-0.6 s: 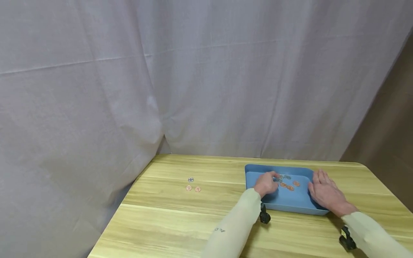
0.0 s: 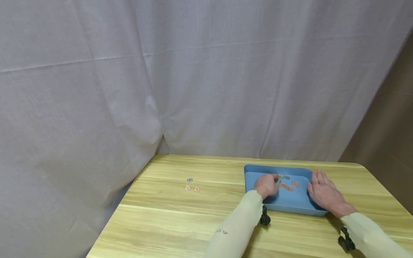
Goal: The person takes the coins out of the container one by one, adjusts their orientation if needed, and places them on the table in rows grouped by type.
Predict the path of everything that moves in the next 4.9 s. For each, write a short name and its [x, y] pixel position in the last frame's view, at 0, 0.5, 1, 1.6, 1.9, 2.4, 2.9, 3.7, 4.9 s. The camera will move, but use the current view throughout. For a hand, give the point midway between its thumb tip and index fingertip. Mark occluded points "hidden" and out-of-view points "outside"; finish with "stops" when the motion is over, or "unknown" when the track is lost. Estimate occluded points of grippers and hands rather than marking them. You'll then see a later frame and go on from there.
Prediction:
silver coin: [279, 181] hidden hidden [277, 186] [276, 185] [270, 179] [258, 174] [232, 173] [201, 182]
left hand: [284, 181] [283, 183] [281, 189] [283, 186] [281, 184] [275, 178] [264, 172] [238, 170] [209, 181]

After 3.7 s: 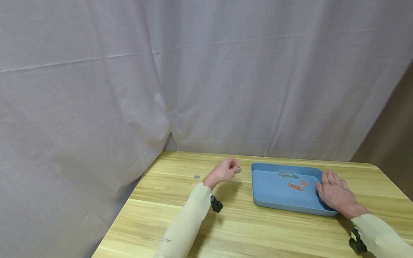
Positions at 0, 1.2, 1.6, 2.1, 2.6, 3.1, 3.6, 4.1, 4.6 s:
silver coin: [239, 171] [208, 179] stops
left hand: [245, 168] [215, 178] [213, 181] [213, 180] [213, 175] [222, 167] [236, 165] [251, 163] [266, 167]

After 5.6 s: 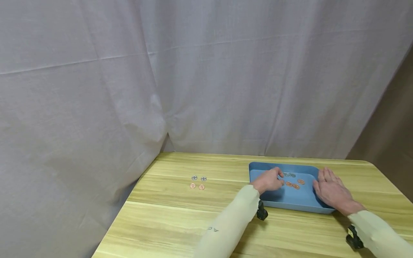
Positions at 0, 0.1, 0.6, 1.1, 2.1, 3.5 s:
copper coin: [289, 183] [289, 183] [289, 184] [289, 185] [287, 187] [277, 184]
left hand: [290, 179] [292, 180] [296, 184] [296, 187] [294, 187] [283, 180]

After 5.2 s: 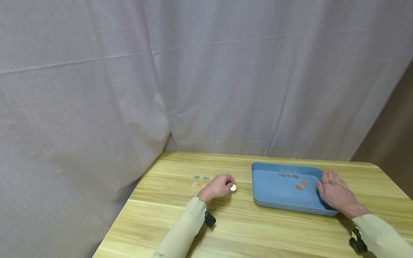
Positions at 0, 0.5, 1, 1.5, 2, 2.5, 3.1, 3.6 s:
copper coin: [233, 188] [220, 185] [215, 187] stops
left hand: [240, 184] [227, 182] [222, 184] [222, 185] [228, 176] [238, 172] [256, 170] [275, 169]

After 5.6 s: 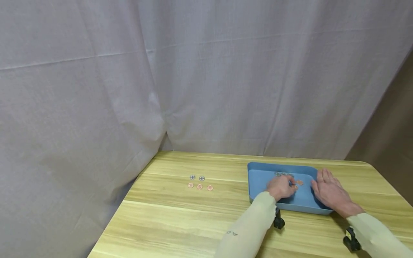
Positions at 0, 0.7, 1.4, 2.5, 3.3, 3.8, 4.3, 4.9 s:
copper coin: [295, 187] [296, 190] [296, 191] [280, 179] [258, 178] [245, 179] [231, 184] [222, 188]
left hand: [302, 185] [302, 190] [303, 189] [285, 176] [263, 176] [251, 176] [238, 181] [229, 186]

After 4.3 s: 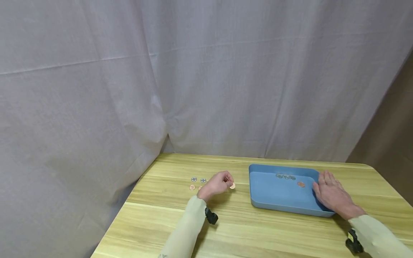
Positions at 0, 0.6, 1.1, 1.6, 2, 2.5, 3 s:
copper coin: [232, 186] [223, 190] [223, 191] [223, 191] [223, 191] hidden hidden
left hand: [239, 182] [230, 188] [230, 189] [231, 185] [239, 178] [253, 176] [267, 177]

